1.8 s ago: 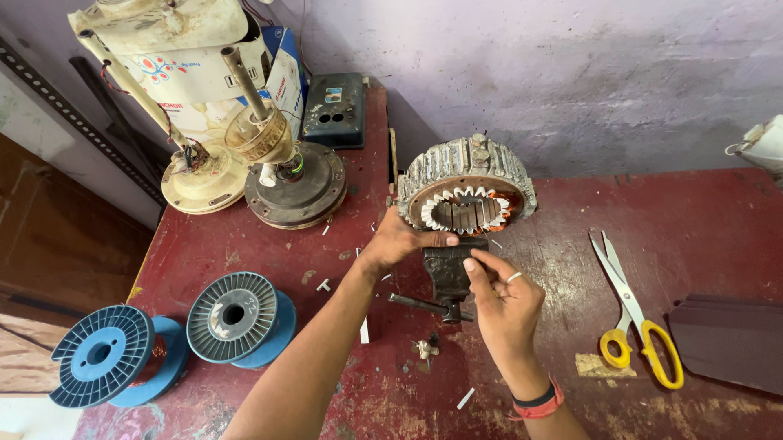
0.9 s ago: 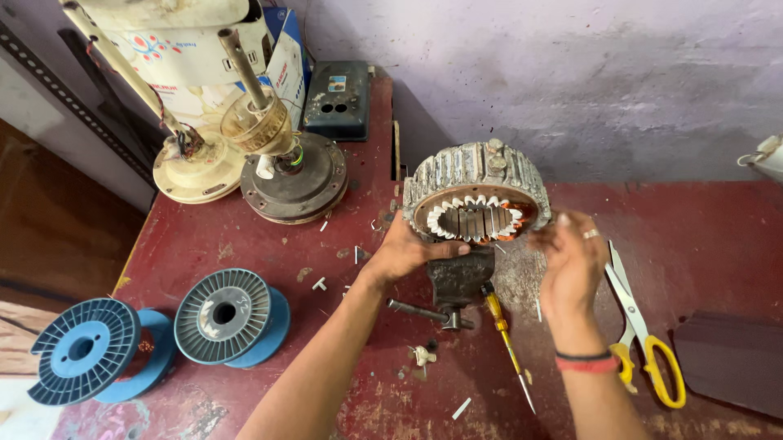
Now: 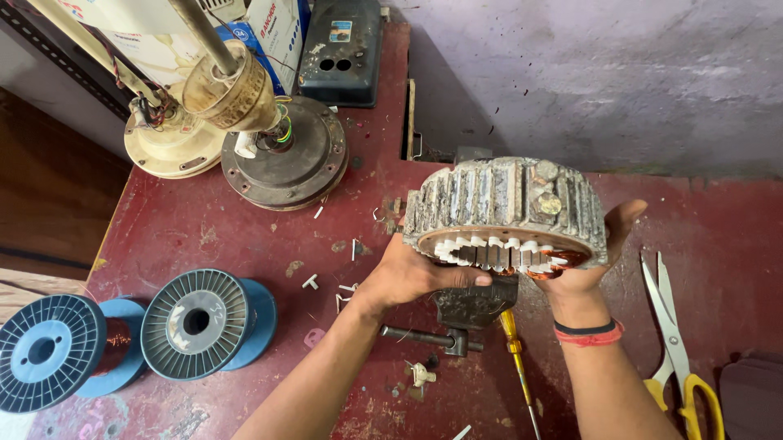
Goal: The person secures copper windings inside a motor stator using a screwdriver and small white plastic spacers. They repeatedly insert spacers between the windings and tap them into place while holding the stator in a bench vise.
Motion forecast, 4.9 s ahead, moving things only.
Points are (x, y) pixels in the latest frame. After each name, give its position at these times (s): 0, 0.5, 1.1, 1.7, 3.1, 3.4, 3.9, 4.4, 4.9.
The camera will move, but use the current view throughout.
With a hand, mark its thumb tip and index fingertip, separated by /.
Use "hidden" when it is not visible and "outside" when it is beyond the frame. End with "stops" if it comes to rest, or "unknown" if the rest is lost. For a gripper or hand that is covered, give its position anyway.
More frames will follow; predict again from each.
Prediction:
yellow-handled screwdriver: (519, 364) (519, 364) outside (513, 108) (471, 115) (485, 101) (428, 148) (430, 146) (473, 120)
left hand: (486, 284)/(478, 202) (480, 272)/(475, 222) (492, 281)/(480, 210) (491, 277)/(484, 214) (485, 267)/(484, 217) (484, 265)/(483, 214) stops
right hand: (641, 209)/(550, 193) (516, 298)/(531, 298) (678, 157)/(683, 136) (505, 135)/(493, 117) (491, 149)/(474, 137) (498, 137)/(486, 121) (469, 166)/(446, 154) (467, 167)/(442, 153) (500, 153)/(476, 133)

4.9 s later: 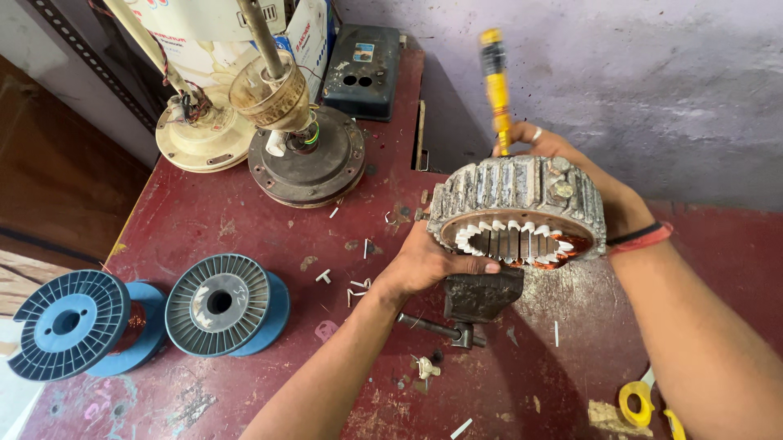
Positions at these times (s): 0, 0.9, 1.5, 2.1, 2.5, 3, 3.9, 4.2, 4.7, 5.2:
yellow-handled screwdriver: (502, 128) (459, 155) (455, 157) (458, 148) (495, 126) (519, 119) (573, 103) (605, 227) (518, 378) (518, 378)
right hand: (519, 164)/(496, 145) (475, 181)/(466, 173) (474, 185)/(466, 176) (478, 184)/(463, 162) (511, 169)/(498, 147) (520, 150)/(512, 138) (561, 141)/(559, 135) (591, 267)/(597, 255) (535, 377)/(543, 376) (666, 207)/(552, 180)

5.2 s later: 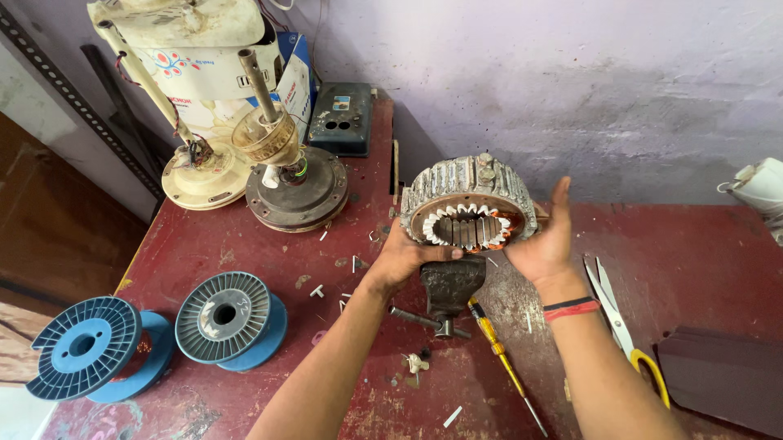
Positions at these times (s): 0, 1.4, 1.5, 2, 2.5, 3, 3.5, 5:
left hand: (459, 257)/(457, 216) (459, 256)/(457, 216) (459, 257)/(458, 217) (452, 259)/(451, 210) (449, 266)/(449, 217) (446, 275)/(444, 239) (443, 258)/(439, 210) (443, 247)/(437, 202)
right hand: (572, 181)/(496, 177) (474, 257)/(478, 220) (476, 259)/(478, 221) (469, 254)/(474, 218) (458, 264)/(467, 224) (460, 276)/(469, 228) (466, 255)/(465, 222) (454, 261)/(459, 226)

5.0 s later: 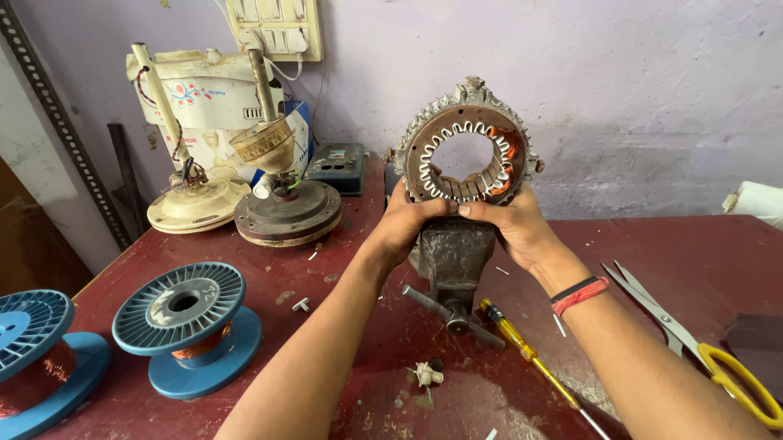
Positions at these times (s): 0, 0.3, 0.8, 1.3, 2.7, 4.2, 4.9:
right hand: (464, 209)/(464, 178) (474, 213)/(469, 177) (492, 241)/(481, 216) (444, 246)/(438, 225) (467, 217)/(477, 225) (483, 194)/(489, 191) (482, 222)/(488, 229)

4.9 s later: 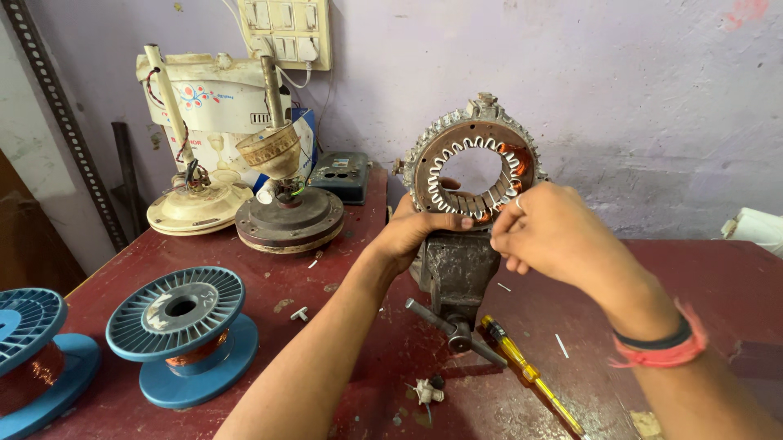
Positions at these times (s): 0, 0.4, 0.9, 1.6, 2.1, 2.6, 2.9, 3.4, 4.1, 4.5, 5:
yellow-handled screwdriver: (538, 381) (538, 381) (538, 381) (538, 381) (538, 381) (538, 381) (538, 381) (567, 318) (561, 297) (548, 281) (531, 291)
left hand: (466, 226)/(457, 188) (465, 221)/(456, 189) (464, 222)/(459, 183) (466, 214)/(457, 185) (463, 221)/(455, 192) (465, 223)/(454, 185) (459, 223)/(449, 175) (449, 168)/(445, 149) (466, 226)/(462, 214) (455, 227)/(461, 209) (464, 224)/(447, 189)
right hand: (491, 236)/(497, 243) (541, 210)/(554, 222) (502, 206)/(486, 170) (483, 218)/(485, 183) (482, 220)/(483, 193) (509, 218)/(511, 177) (521, 367)/(543, 352) (556, 319)/(572, 321) (531, 272)/(542, 265) (519, 260)/(530, 254) (508, 269)/(520, 268)

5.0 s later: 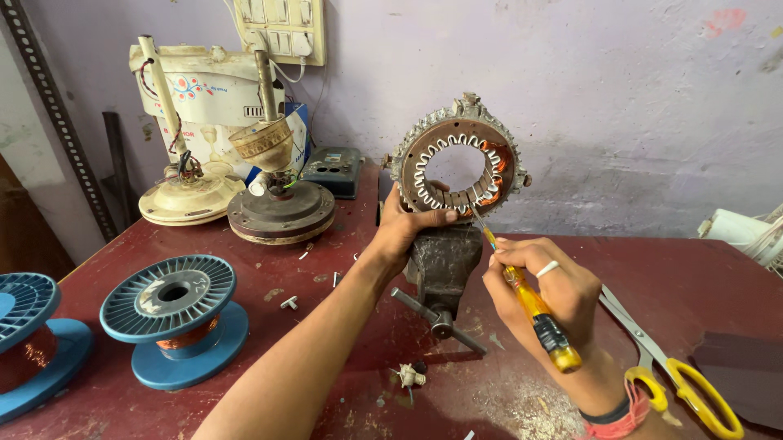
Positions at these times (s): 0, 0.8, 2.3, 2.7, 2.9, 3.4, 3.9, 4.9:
yellow-handled screwdriver: (514, 276) (496, 260) (520, 260) (519, 257) (515, 249) (518, 245) (519, 267) (506, 272)
right hand: (493, 257)/(505, 256) (479, 244)/(487, 243) (497, 251)/(510, 240) (495, 248)/(508, 237) (490, 243)/(502, 232) (497, 236)/(509, 230) (494, 254)/(512, 248) (485, 255)/(498, 253)

